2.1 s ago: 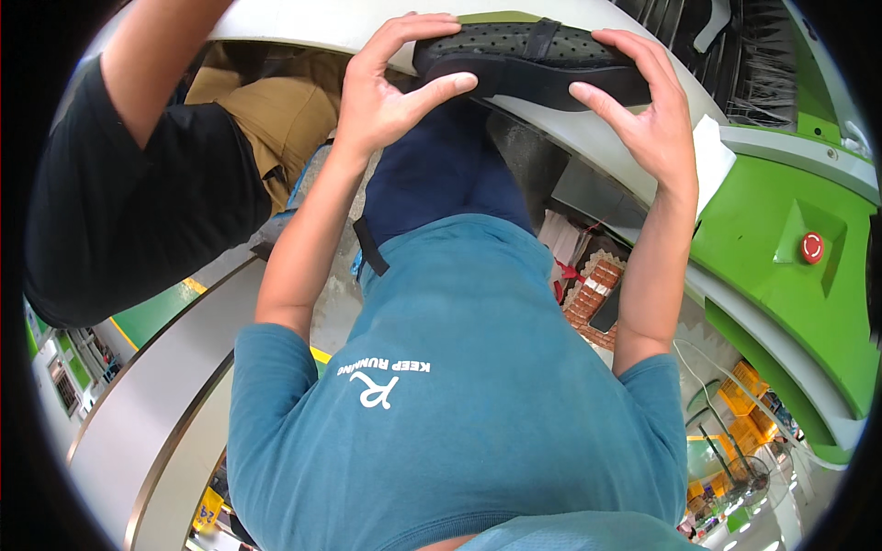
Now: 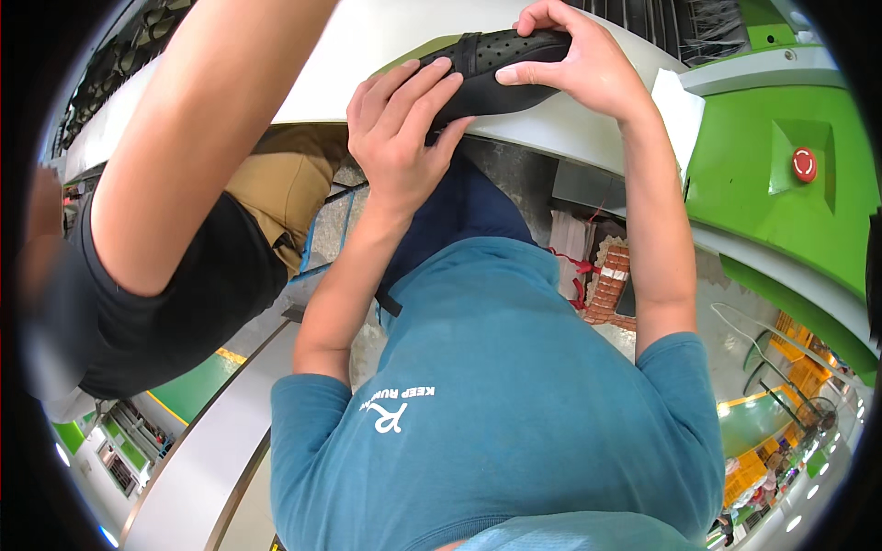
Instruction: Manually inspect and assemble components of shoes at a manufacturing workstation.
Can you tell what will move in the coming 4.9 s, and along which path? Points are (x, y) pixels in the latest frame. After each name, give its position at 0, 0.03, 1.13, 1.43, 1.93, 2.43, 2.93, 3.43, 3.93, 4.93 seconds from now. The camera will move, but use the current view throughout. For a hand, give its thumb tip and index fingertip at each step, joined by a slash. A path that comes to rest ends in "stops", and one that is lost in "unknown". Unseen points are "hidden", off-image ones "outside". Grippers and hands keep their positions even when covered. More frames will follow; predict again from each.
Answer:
black and olive buckle shoe with sole: (475, 76) (476, 75) (495, 72) (513, 74) (468, 45) (492, 100) (492, 102) (501, 96) (510, 81) (523, 70)
left hand: (467, 116)/(464, 78) (467, 115)/(461, 77) (449, 89)/(440, 76) (534, 67)/(528, 16) (469, 67)/(361, 20) (441, 144)/(413, 113) (463, 126)/(446, 98) (494, 111)/(474, 81) (497, 81)/(472, 62) (502, 79)/(448, 61)
right hand: (513, 73)/(536, 33) (513, 73)/(535, 34) (564, 37)/(547, 22) (616, 9)/(589, 7) (622, 11)/(598, 15) (544, 125)/(550, 97) (530, 113)/(561, 101) (521, 104)/(550, 94) (542, 85)/(564, 77) (572, 87)/(585, 62)

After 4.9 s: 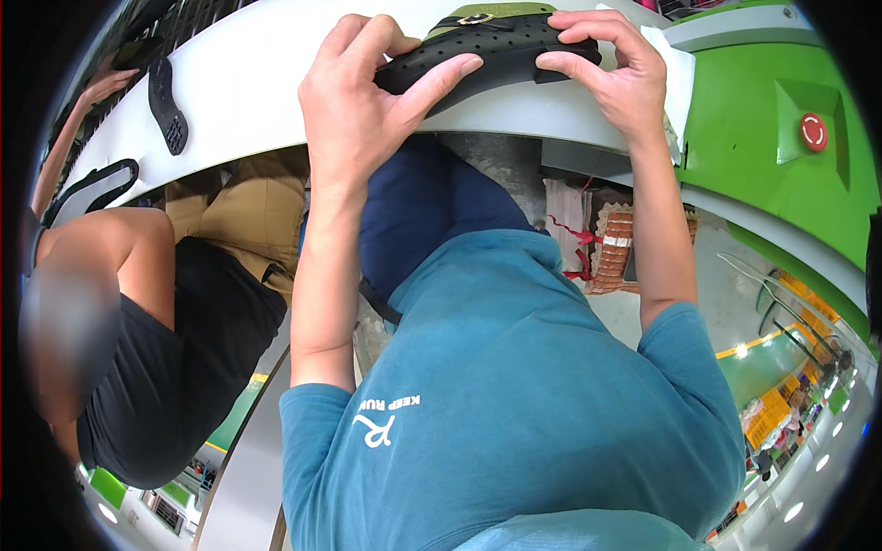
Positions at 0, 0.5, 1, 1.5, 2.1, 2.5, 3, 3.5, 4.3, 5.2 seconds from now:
black and olive buckle shoe with sole: (489, 52) (462, 39) (473, 38) (490, 46) (483, 41) (475, 39) (417, 51) (563, 76) outside (503, 9)
left hand: (466, 68)/(400, 58) (392, 19)/(369, 51) (401, 18)/(375, 48) (438, 28)/(393, 49) (398, 9)/(382, 36) (407, 27)/(378, 43) (416, 83)/(314, 13) (533, 145)/(476, 53) (562, 78)/outside (536, 68)/(453, 11)
right hand: (548, 61)/(559, 32) outside (537, 44)/outside (561, 59)/(587, 36) outside outside (581, 28)/outside (593, 100)/(539, 4) unknown

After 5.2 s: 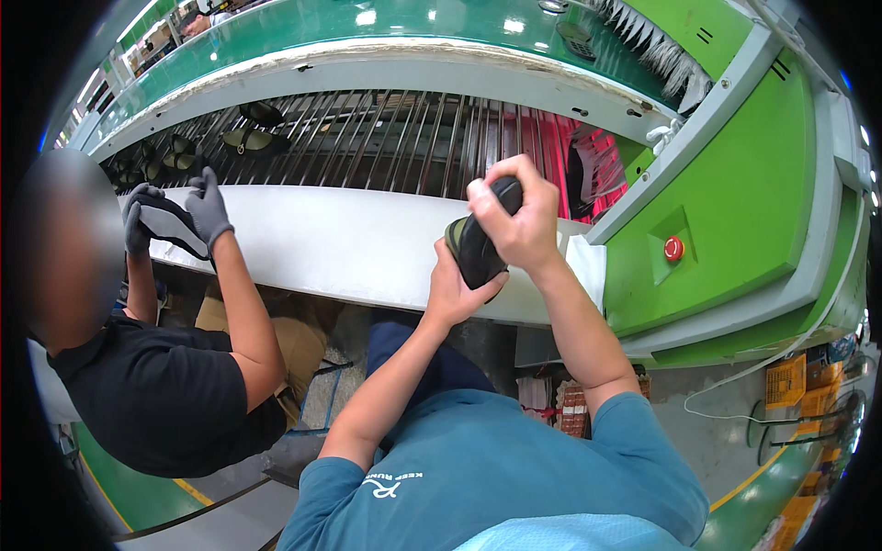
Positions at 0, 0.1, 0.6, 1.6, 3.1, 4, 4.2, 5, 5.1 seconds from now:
black and olive buckle shoe with sole: (482, 237) (474, 242) (292, 20) (327, 8) hidden hidden hidden hidden hidden
black and olive shoe upper on last: hidden hidden hidden hidden hidden (432, 236) (427, 216) (427, 240) (431, 239)
black rubber outsole: (577, 182) (577, 182) (577, 182) (577, 182) (534, 148) (533, 204) (530, 198) (515, 218) (516, 220)
left hand: (501, 274)/(458, 237) (498, 274)/(456, 237) (351, 37)/(255, 20) (425, 173)/(416, 164) (435, 184)/(421, 184) (448, 176)/(408, 151) (451, 204)/(419, 182) (411, 194)/(435, 178) (416, 193)/(439, 177)
right hand: (473, 190)/(488, 181) (457, 194)/(475, 169) (557, 39)/(547, 28) (590, 47)/(610, 55) (545, 161)/(556, 143) (508, 206)/(506, 210) (511, 210)/(504, 209) (499, 261)/(484, 227) (500, 262)/(483, 226)

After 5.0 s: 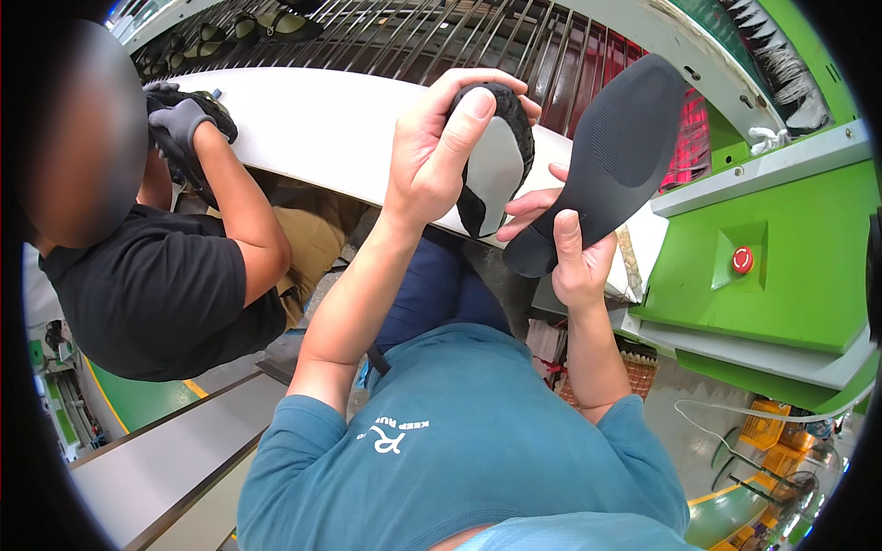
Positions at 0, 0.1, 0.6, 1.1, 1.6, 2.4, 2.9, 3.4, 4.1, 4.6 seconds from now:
black and olive shoe upper on last: (491, 158) (497, 159) (496, 154) (479, 152) (476, 146) (469, 144) (470, 143) (477, 149) (508, 185) (504, 166)
black rubber outsole: (606, 165) (609, 168) (595, 175) (536, 186) (506, 192) (502, 189) (505, 190) (510, 192) (538, 226) (527, 204)
left hand: (485, 97)/(517, 85) (492, 97)/(524, 86) (470, 78)/(527, 82) (434, 71)/(519, 79) (383, 77)/(523, 88) (373, 82)/(517, 86) (412, 78)/(519, 89) (489, 115)/(525, 90) (535, 177)/(559, 146) (518, 123)/(541, 93)
right hand: (571, 209)/(558, 160) (574, 210)/(558, 159) (563, 205)/(531, 202) (541, 213)/(528, 179) (517, 205)/(500, 182) (514, 207)/(497, 179) unknown

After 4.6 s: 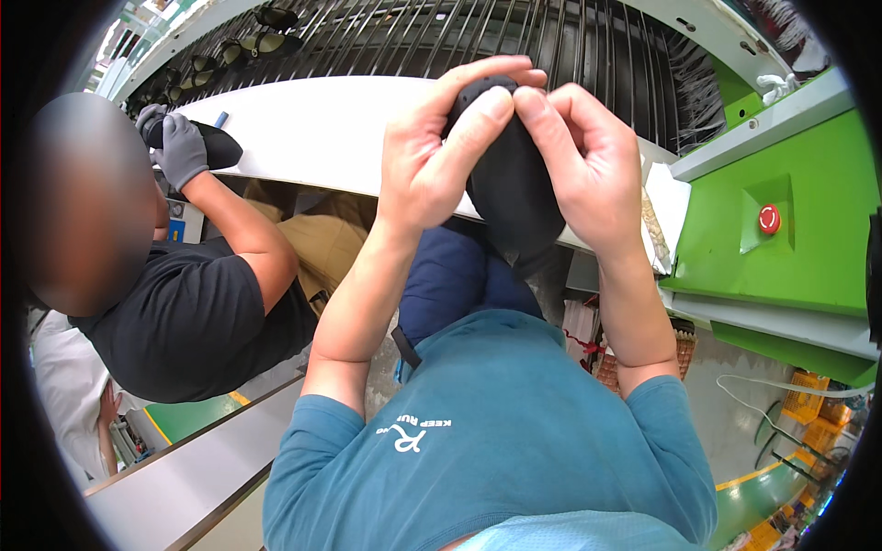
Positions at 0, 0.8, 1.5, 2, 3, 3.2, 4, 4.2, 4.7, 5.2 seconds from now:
black and olive shoe upper on last: (496, 145) (490, 127) (479, 137) (447, 166) (412, 162) (433, 163) (486, 238) (484, 254) (480, 262) (479, 254)
black rubber outsole: (515, 179) (526, 127) (513, 155) (457, 205) (418, 193) (441, 182) (510, 265) (504, 283) (502, 285) (495, 294)
left hand: (500, 98)/(521, 66) (450, 31)/(520, 50) (481, 107)/(494, 69) (433, 177)/(442, 130) (356, 153)/(373, 137) (341, 185)/(362, 167) (514, 203)/(511, 139) (469, 179)/(515, 157) (453, 181)/(510, 161) (510, 249)/(492, 169)
right hand: (524, 106)/(526, 127) (504, 65)/(519, 65) (531, 133)/(536, 130) (469, 190)/(485, 175) (460, 196)/(483, 176) (521, 197)/(518, 156) (524, 206)/(536, 190) (524, 221)/(528, 211) (516, 225)/(529, 211) (511, 242)/(528, 225)

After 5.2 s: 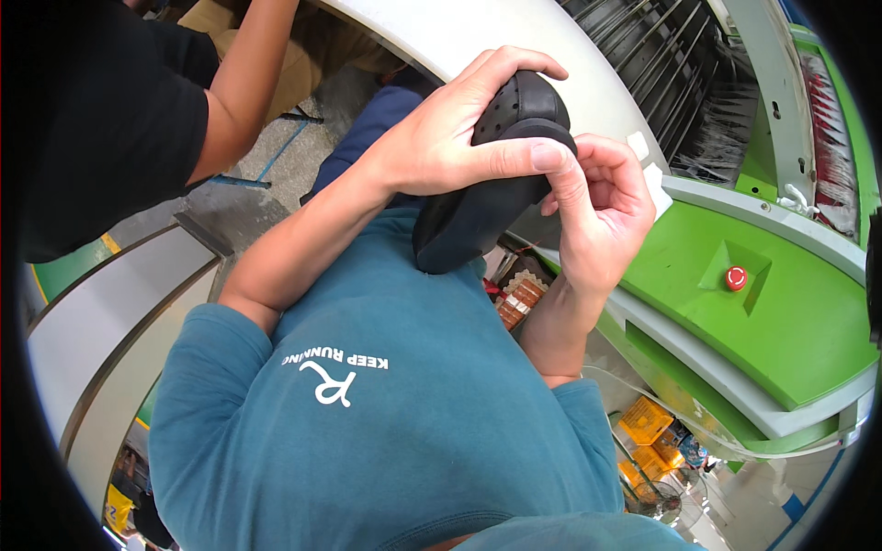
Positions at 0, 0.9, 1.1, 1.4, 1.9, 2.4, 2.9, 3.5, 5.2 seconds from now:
black and olive shoe upper on last: (493, 145) (493, 135) (490, 134) (491, 137) (533, 61) (520, 84) (513, 84) (539, 90) (555, 87)
black rubber outsole: (489, 200) (481, 201) (478, 206) (482, 212) (517, 77) (508, 109) (501, 109) (527, 110) (543, 113)
left hand: (545, 160)/(558, 69) (511, 165)/(513, 67) (507, 172)/(508, 69) (504, 183)/(509, 64) (508, 48)/outside (481, 104)/(469, 42) (473, 88)/(465, 44) (511, 84)/(523, 65) (518, 84)/(516, 75)
right hand: (547, 154)/(568, 147) (520, 166)/(545, 178) (510, 172)/(538, 187) (511, 169)/(545, 144) (516, 61)/(551, 56) (492, 104)/(524, 95) (504, 87)/(525, 66) (547, 116)/(577, 109) (579, 105)/(601, 112)

